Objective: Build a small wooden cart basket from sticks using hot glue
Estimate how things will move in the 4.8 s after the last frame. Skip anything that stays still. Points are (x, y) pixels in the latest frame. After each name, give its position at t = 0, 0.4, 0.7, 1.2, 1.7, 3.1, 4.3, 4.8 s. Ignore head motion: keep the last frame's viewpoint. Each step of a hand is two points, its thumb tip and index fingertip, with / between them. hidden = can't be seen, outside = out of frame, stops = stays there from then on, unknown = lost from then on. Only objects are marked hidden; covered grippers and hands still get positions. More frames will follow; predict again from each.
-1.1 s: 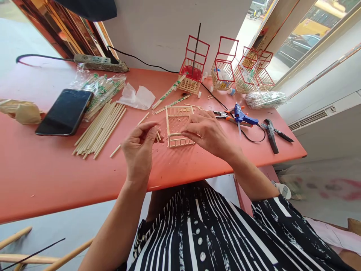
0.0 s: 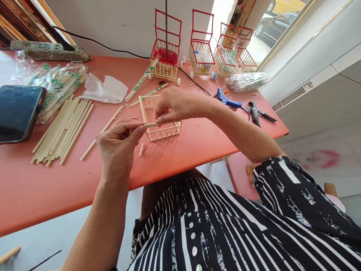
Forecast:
short wooden stick: (150, 125) (150, 125) (150, 124) (149, 124) (149, 124) (169, 81) (181, 93) (181, 94)
bunch of small stick pieces: (142, 149) (142, 149) (142, 149) (142, 149) (142, 149) (143, 150) (113, 122) (113, 110)
left hand: (148, 126)/(143, 123) (149, 125)/(144, 124) (150, 125)/(144, 124) (144, 125)/(145, 123) (145, 127)/(145, 124) (149, 147)/(146, 147) (115, 114)/(118, 109) (111, 95)/(113, 100)
right hand: (160, 123)/(163, 127) (160, 124)/(163, 128) (160, 124)/(162, 128) (158, 124)/(161, 127) (157, 122)/(162, 127) (172, 83)/(175, 91) (182, 95)/(181, 98) (183, 97)/(181, 101)

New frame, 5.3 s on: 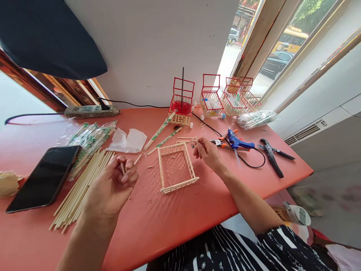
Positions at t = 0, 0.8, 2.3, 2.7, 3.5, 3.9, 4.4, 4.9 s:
long wooden stick: (137, 160) (137, 160) (127, 165) (193, 144) (224, 148) (226, 145) (220, 146) (215, 138)
short wooden stick: (195, 145) (193, 143) (198, 146) (201, 148) (226, 140) (227, 137) (218, 144) (208, 153)
bunch of small stick pieces: (123, 168) hidden (147, 177) hidden hidden hidden hidden hidden
left hand: (121, 159)/(121, 162) (150, 173)/(156, 173) (122, 167)/(124, 169) (197, 146)/(189, 143) (234, 142)/(220, 146) (221, 161)/(211, 167) (214, 167)/(208, 170) (213, 153)/(203, 162)
right hand: (196, 144)/(196, 147) (196, 146)/(193, 150) (196, 142)/(193, 142) (200, 142)/(193, 142) (232, 127)/(222, 133) (236, 123)/(226, 127) (222, 130)/(216, 137) (209, 139)/(207, 147)

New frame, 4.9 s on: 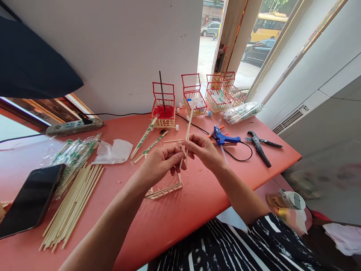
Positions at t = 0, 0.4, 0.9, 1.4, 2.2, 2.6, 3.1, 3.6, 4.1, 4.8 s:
left hand: (190, 153)/(183, 163) (190, 161)/(185, 171) (188, 162)/(185, 169) (187, 164)/(184, 168) (188, 159)/(184, 170) (189, 161)/(184, 172) (188, 154)/(186, 165) (192, 156)/(187, 162) (189, 157)/(185, 162) (188, 158)/(187, 161)

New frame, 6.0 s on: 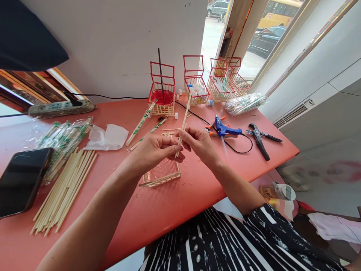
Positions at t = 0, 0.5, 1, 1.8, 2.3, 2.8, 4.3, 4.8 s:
short wooden stick: (179, 145) (179, 145) (180, 145) (179, 144) (178, 145) (176, 146) (172, 145) (171, 145)
left hand: (187, 148)/(184, 153) (189, 146)/(184, 152) (189, 146)/(185, 151) (190, 146)/(184, 151) (190, 141)/(187, 145) (184, 139)/(185, 140) (181, 140)/(177, 143) (181, 140)/(177, 143)

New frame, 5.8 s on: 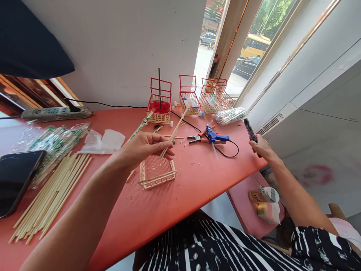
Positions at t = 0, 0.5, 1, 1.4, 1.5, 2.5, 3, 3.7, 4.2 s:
long wooden stick: (175, 132) (178, 133) (183, 139) (183, 140) (182, 140) (173, 141) (170, 141) (171, 140) (173, 138)
short wooden stick: (167, 148) (169, 150) (171, 155) (171, 155) (171, 155) (162, 154) stops
black cutting pliers: (252, 134) (207, 149) (200, 148) (198, 149) (198, 149) (187, 147) stops
left hand: (177, 143)/(173, 148) (177, 146)/(173, 153) (181, 152)/(176, 160) (180, 152)/(176, 160) (180, 152)/(176, 160) (171, 152)/(167, 159) stops
right hand: (249, 141)/(248, 139) (203, 155)/(198, 155) (198, 154)/(196, 159) (196, 153)/(198, 161) (195, 154)/(198, 161) (183, 151)/(191, 160) (181, 152)/(191, 159) (181, 151)/(192, 158) (182, 151)/(189, 160)

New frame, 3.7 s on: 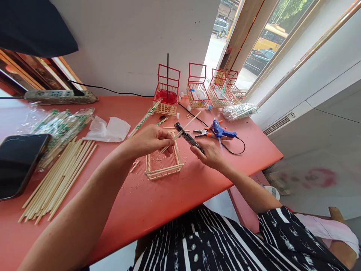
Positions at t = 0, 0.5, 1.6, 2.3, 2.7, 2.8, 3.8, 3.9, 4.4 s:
right hand: (189, 145)/(199, 153) (190, 146)/(196, 155) (194, 146)/(193, 154) (197, 144)/(197, 155) (198, 144)/(197, 154) (198, 144)/(198, 154) (192, 146)/(200, 155) (191, 145)/(199, 155) (186, 145)/(195, 156)

